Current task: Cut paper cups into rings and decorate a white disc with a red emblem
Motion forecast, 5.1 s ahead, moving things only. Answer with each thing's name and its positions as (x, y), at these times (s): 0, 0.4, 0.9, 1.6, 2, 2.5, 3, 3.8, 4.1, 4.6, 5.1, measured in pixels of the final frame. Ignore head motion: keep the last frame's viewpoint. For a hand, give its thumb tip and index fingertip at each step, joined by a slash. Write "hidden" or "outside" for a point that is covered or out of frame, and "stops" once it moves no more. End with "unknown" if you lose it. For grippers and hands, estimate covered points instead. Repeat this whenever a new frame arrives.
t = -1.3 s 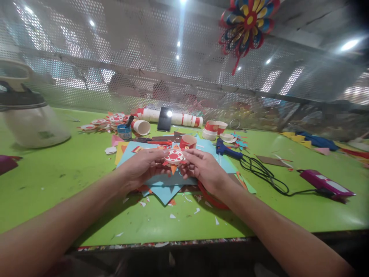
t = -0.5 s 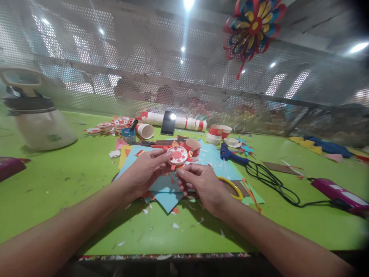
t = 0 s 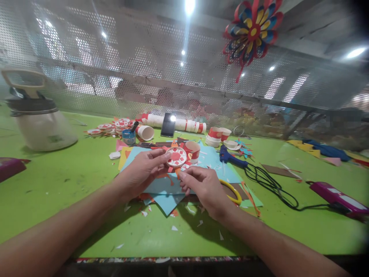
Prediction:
white disc with red emblem and paper spikes: (177, 158) (180, 162) (183, 165) (188, 167) (187, 165) (184, 167) (183, 171) (184, 168) (184, 167) (185, 172) (181, 176)
left hand: (174, 154)/(175, 157) (177, 160)/(179, 156) (180, 165)/(183, 154) (183, 171)/(188, 151) (184, 177)/(189, 153) (183, 181)/(187, 155) (180, 184)/(184, 162) (178, 180)/(187, 156) (177, 177)/(186, 156) (176, 175)/(187, 156) (170, 167)/(178, 160)
right hand: (179, 175)/(180, 185) (192, 159)/(193, 165) (194, 164)/(191, 164) (199, 163)/(194, 159) (193, 178)/(191, 175) (190, 178)/(187, 185) (190, 180)/(188, 191) (188, 183)/(182, 189) (187, 181)/(181, 186) (189, 182)/(187, 180) (187, 168)/(185, 173)

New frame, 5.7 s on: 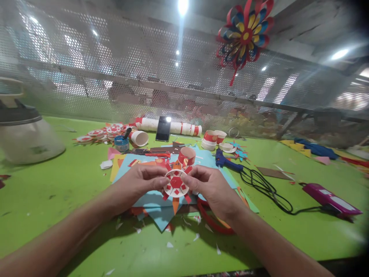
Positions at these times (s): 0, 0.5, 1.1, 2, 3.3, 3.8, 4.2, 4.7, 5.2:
white disc with red emblem and paper spikes: (176, 183) (175, 177) (175, 182) (177, 188) (171, 185) (170, 186) (169, 185) (174, 179) (173, 176)
right hand: (180, 176)/(186, 186) (182, 175)/(182, 182) (184, 167)/(185, 183) (184, 173)/(182, 180) (175, 181)/(177, 184) (175, 181)/(178, 184) (174, 181)/(175, 184) (178, 173)/(179, 177) (174, 187)/(180, 192)

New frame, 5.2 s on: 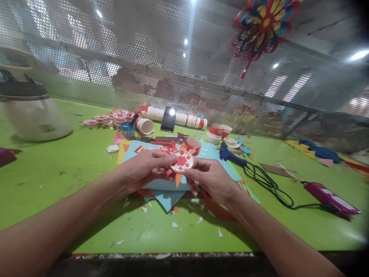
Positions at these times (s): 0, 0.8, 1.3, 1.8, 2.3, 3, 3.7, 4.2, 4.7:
white disc with red emblem and paper spikes: (182, 161) (177, 148) (185, 157) (186, 157) (176, 148) (175, 150) (174, 154) (173, 144) (182, 152)
left hand: (180, 159)/(179, 166) (174, 147)/(174, 155) (183, 157)/(180, 165) (183, 157)/(179, 169) (175, 147)/(173, 151) (174, 149)/(171, 153) (173, 154)/(172, 156) (170, 145)/(170, 149) (177, 150)/(175, 155)
right hand: (183, 171)/(188, 177) (176, 188)/(179, 180) (168, 173)/(180, 181) (173, 172)/(181, 184) (171, 179)/(180, 190) (184, 164)/(186, 170) (226, 134)/(225, 132) (196, 152)/(192, 166) (178, 169)/(177, 180)

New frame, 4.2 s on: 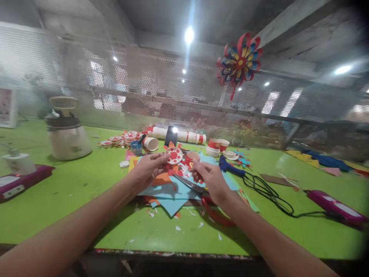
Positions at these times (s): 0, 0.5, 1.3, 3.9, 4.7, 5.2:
white disc with red emblem and paper spikes: (174, 155) (181, 161) (182, 162) hidden hidden hidden
red and white paper cup with gold label: (153, 145) (153, 145) (153, 145) (153, 145) (153, 145) (159, 139)
red and white paper cup: (148, 143) (148, 143) (148, 143) (148, 143) (148, 143) (153, 138)
left hand: (172, 156)/(172, 160) (177, 160)/(176, 164) (178, 161)/(177, 166) (139, 123)/(135, 120) (172, 167)/(170, 163) (164, 169)/(160, 172)
right hand: (193, 161)/(191, 174) (179, 175)/(179, 185) (177, 177)/(180, 190) (180, 185)/(183, 200) (189, 147)/(190, 149) unknown

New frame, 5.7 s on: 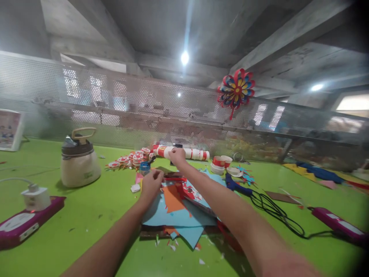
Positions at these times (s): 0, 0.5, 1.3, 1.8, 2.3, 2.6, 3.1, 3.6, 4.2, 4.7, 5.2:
red and white paper cup with gold label: (172, 153) (185, 179) (205, 170) (207, 169) (210, 166) (202, 171) (188, 179) (189, 178) (152, 156) (163, 163) (169, 166)
red and white paper cup: (167, 152) (176, 179) (172, 161) (167, 160) (162, 159) (164, 163) stops
scissors with red and yellow handles: (214, 218) (214, 218) (214, 218) (214, 218) (214, 218) (214, 218) (214, 218) (214, 218) (215, 214) (208, 211) (232, 202)
left hand: (164, 171)/(164, 172) (179, 187)/(185, 170) (178, 164)/(177, 156) unknown
right hand: (166, 147)/(167, 145) (190, 185)/(192, 194) (221, 171)/(220, 176) (228, 169)/(225, 173) (228, 169)/(227, 172) (222, 173)/(220, 179) (203, 194)/(204, 198) (201, 199)/(194, 195) (229, 219)/(230, 223) (227, 232)/(217, 208) (245, 227)/(232, 204)

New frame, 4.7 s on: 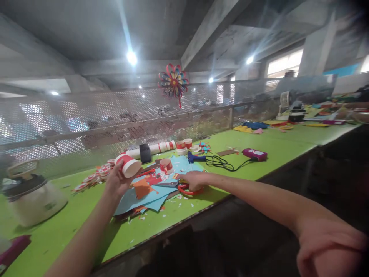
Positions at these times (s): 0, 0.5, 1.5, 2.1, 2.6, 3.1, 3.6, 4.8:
red and white paper cup with gold label: (128, 165) (132, 166) (131, 170) (134, 166) (134, 167) (136, 167) (136, 167) (139, 167)
scissors with red and yellow handles: (178, 185) (183, 170) (163, 183) (162, 181) stops
left hand: (125, 160)/(126, 157) (127, 162)/(131, 160) (126, 165)/(129, 159) (126, 164)/(133, 158) (128, 163)/(134, 160) (130, 163)/(135, 160) (130, 164)/(136, 160) (135, 165)/(140, 161)
right hand: (186, 191)/(178, 180) (185, 180)/(178, 171) (160, 195)/(164, 186) (161, 189)/(165, 188) (162, 185)/(164, 188) (161, 185)/(163, 188) (161, 186)/(162, 187) (160, 185)/(162, 191)

